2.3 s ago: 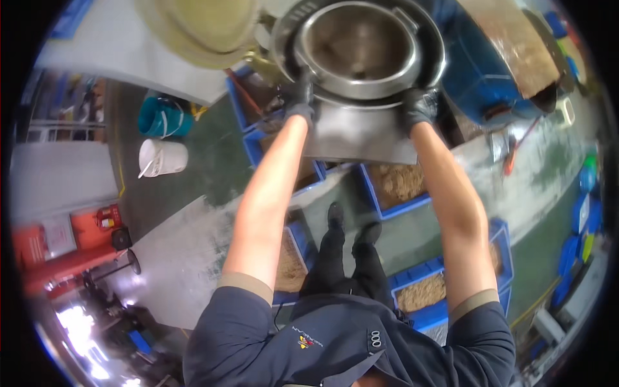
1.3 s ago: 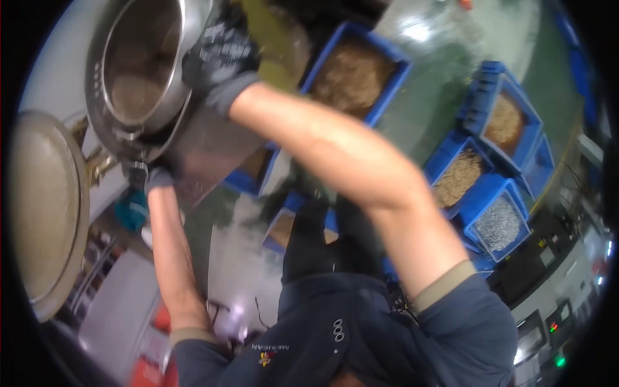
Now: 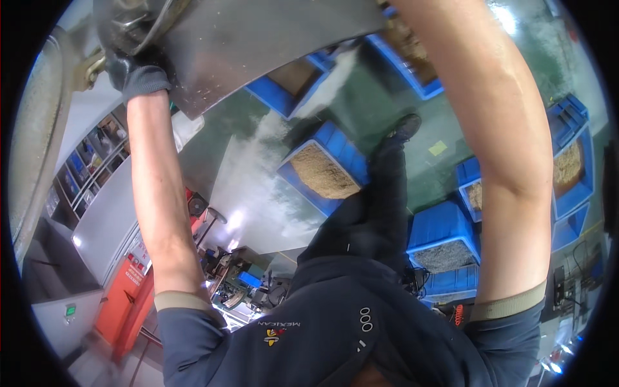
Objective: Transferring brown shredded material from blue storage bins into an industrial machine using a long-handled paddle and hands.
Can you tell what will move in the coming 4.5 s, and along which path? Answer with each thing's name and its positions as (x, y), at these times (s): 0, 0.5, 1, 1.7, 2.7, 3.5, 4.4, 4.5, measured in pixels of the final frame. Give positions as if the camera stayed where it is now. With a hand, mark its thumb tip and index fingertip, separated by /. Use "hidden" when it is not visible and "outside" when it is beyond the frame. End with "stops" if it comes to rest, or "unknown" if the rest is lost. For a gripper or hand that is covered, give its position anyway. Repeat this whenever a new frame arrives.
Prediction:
long wooden-handled shovel: (51, 256) (51, 256) (51, 256) (51, 256) (51, 256) (97, 96) (132, 135) (139, 131)
left hand: (107, 43)/(127, 19) (111, 41)/(136, 18) outside outside (106, 67)/(115, 58) (140, 45)/(145, 47) (166, 77)/(170, 69) (165, 83)/(169, 74)

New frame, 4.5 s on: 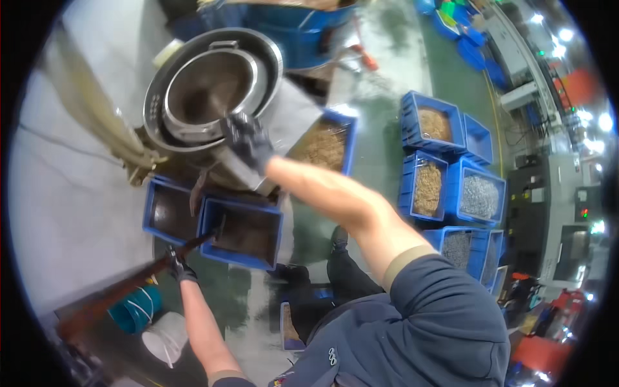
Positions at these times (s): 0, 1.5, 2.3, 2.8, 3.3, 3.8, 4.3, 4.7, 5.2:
long wooden-handled shovel: (172, 255) (263, 207) (354, 80) (345, 125) (353, 228) (361, 264) (369, 257) (358, 258) (335, 273)
left hand: (166, 248)/(164, 245) (286, 207)/(283, 193) (361, 94)/(354, 93) (355, 148)/(339, 134) (335, 234)/(321, 219) (368, 340)/(365, 328) (379, 326)/(374, 314) (362, 336)/(355, 321) (337, 340)/(330, 332)
right hand: (237, 131)/(232, 121) (420, 229)/(416, 235) (407, 123)/(400, 117) (362, 124)/(337, 102) (351, 224)/(336, 218) (335, 296)/(322, 292) (343, 295)/(329, 293) (333, 298)/(325, 295) (338, 309)/(331, 310)

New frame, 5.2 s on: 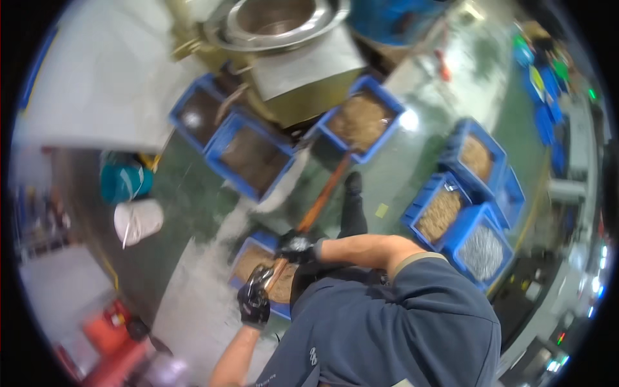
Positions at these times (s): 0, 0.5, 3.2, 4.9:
long wooden-handled shovel: (308, 221) hidden (274, 167) hidden
left hand: (265, 280)/(265, 270) (268, 251)/(268, 248) (386, 317)/(387, 313) outside

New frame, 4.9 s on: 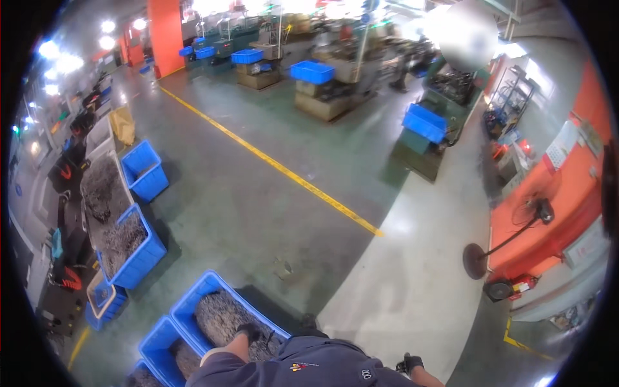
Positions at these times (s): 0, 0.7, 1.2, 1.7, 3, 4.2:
left hand: (257, 336)/(253, 332) (262, 206)/(264, 210) (242, 167)/(244, 168) (270, 99)/(271, 103) (286, 78)/(285, 80) (281, 77)/(280, 80)
right hand: (405, 352)/(404, 359) (380, 196)/(378, 202) (350, 181)/(353, 184) (341, 127)/(337, 128) (324, 82)/(326, 84) (321, 80)/(323, 83)

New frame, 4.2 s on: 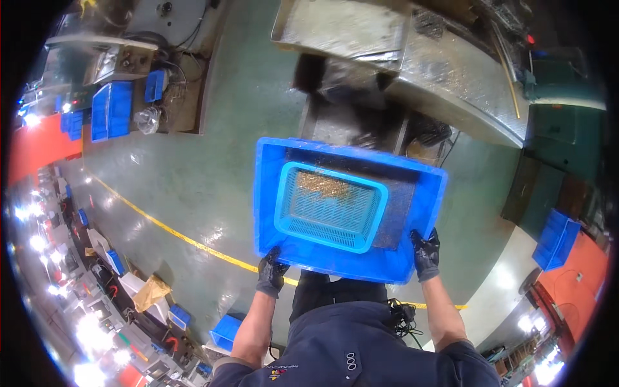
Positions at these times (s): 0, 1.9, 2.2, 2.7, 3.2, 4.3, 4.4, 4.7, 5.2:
blue bin with teal basket: (346, 210) (392, 152) (404, 161) stops
blue bin with metal strainer: (106, 114) (106, 114) (106, 114) (106, 114) (111, 113) (115, 130) (114, 129) (109, 116) (101, 120)
left hand: (276, 252)/(278, 247) (207, 232)/(212, 230) (168, 215)/(174, 212) (119, 153)/(124, 148) (121, 135)/(123, 135) (122, 161)/(123, 160) (121, 160)/(123, 159) (120, 140)/(121, 139) (109, 133)/(119, 129)
right hand: (417, 233)/(420, 226) (441, 198)/(450, 195) (307, 186)/(302, 186) (230, 158)/(223, 157) (189, 233)/(193, 236) (178, 193)/(179, 200) (178, 192)/(179, 199) (165, 211)/(166, 215) (177, 261)/(176, 260)

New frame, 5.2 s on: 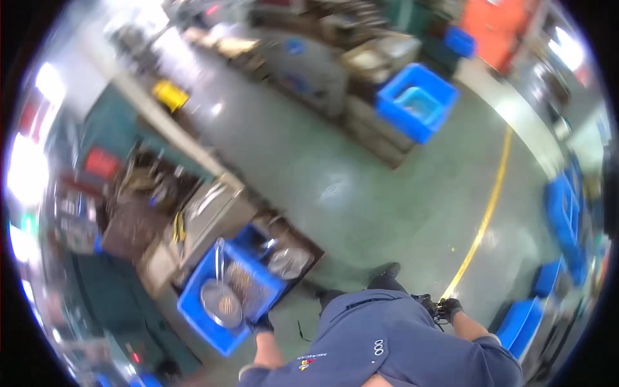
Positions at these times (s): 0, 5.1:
left hand: (245, 314)/(254, 301) (594, 177)/(593, 177)
right hand: (441, 296)/(439, 299) (577, 212)/(576, 213)

